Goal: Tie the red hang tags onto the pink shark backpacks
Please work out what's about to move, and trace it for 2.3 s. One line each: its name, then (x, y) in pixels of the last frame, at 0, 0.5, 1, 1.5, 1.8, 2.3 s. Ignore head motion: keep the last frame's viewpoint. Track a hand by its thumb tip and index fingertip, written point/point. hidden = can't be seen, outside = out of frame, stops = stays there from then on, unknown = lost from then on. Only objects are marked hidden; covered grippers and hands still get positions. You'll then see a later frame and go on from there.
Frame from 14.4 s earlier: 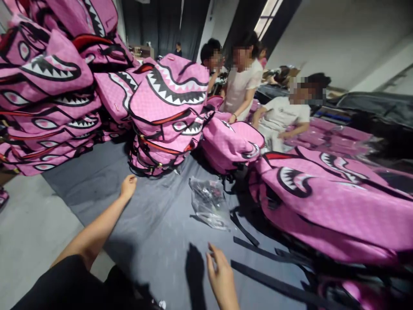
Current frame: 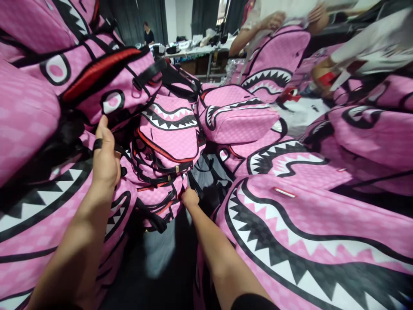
stack of pink shark backpacks: (165, 155) (171, 179) (187, 209) (243, 291) outside (249, 304)
left hand: (102, 127)/(107, 119) (133, 140)/(131, 127) (167, 198)/(164, 184) outside/(194, 276) outside/(156, 229) outside
right hand: (183, 194)/(185, 191) (202, 223)/(201, 219) (227, 262)/(224, 251) outside outside outside

